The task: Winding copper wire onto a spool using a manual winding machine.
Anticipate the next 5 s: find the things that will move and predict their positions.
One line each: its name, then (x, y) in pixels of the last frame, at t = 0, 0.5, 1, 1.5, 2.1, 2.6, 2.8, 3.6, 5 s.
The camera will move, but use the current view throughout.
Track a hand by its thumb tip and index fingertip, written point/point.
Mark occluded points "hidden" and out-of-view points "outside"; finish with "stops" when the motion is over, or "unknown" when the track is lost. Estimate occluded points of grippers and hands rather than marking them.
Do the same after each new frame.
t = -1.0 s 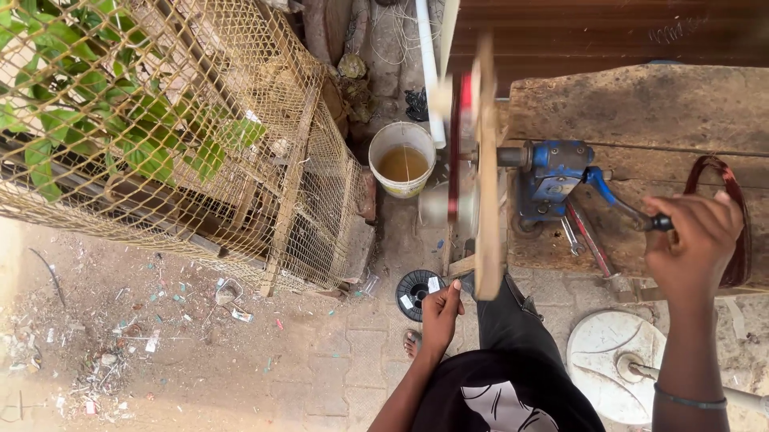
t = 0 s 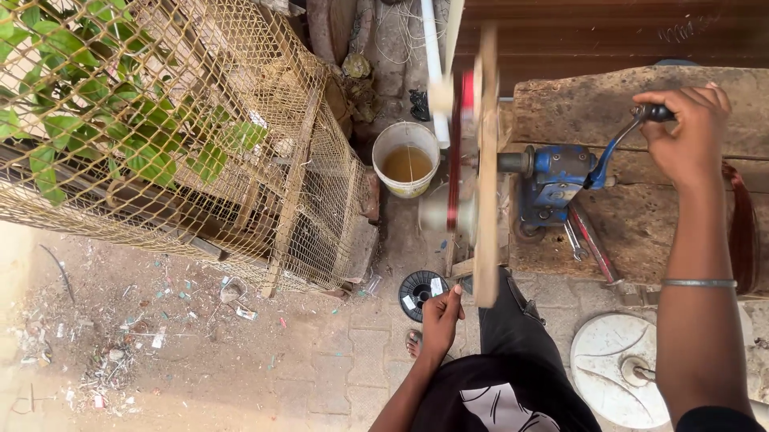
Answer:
blue crank handle with black grip: (622, 132) (597, 142) (593, 183) (592, 209) (622, 204) (630, 157) (625, 142) (595, 159) (620, 207)
wooden winding arm with bobbins and copper wire: (481, 164) (475, 187) (478, 149) (477, 178) (483, 137) (484, 137) (482, 156) (477, 172) (480, 173)
right hand: (651, 123)/(642, 114) (601, 145)/(601, 124) (590, 198)/(594, 182) (612, 241)/(606, 225) (658, 211)/(645, 209) (667, 138)/(666, 133) (646, 125)/(662, 115) (601, 160)/(609, 140) (648, 210)/(648, 217)

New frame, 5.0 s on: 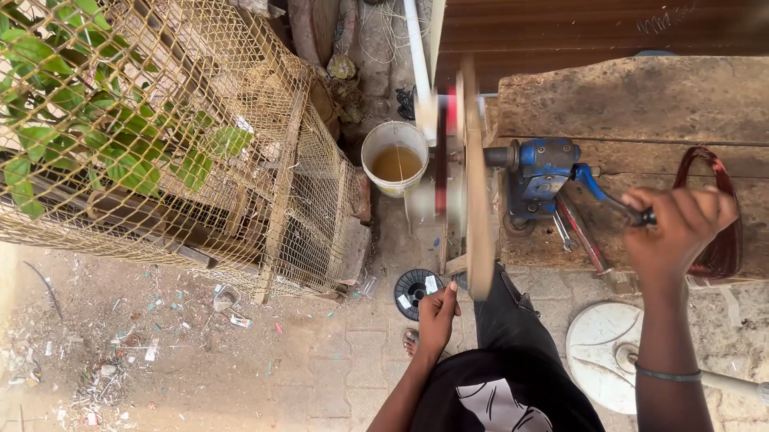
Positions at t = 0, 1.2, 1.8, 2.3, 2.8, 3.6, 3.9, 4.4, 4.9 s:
blue crank handle with black grip: (610, 200) (589, 136) (579, 180) (584, 205) (618, 201) (600, 133) (586, 139) (573, 178) (579, 204)
wooden winding arm with bobbins and copper wire: (471, 170) (477, 134) (470, 167) (469, 155) (474, 138) (474, 169) (469, 145) (462, 146) (461, 150)
right hand: (637, 202)/(638, 209) (586, 130)/(607, 109) (573, 195)/(586, 195) (604, 243)/(602, 226) (641, 198)/(649, 204) (609, 117)/(634, 104) (583, 134)/(607, 114) (567, 191)/(581, 173) (603, 236)/(600, 222)

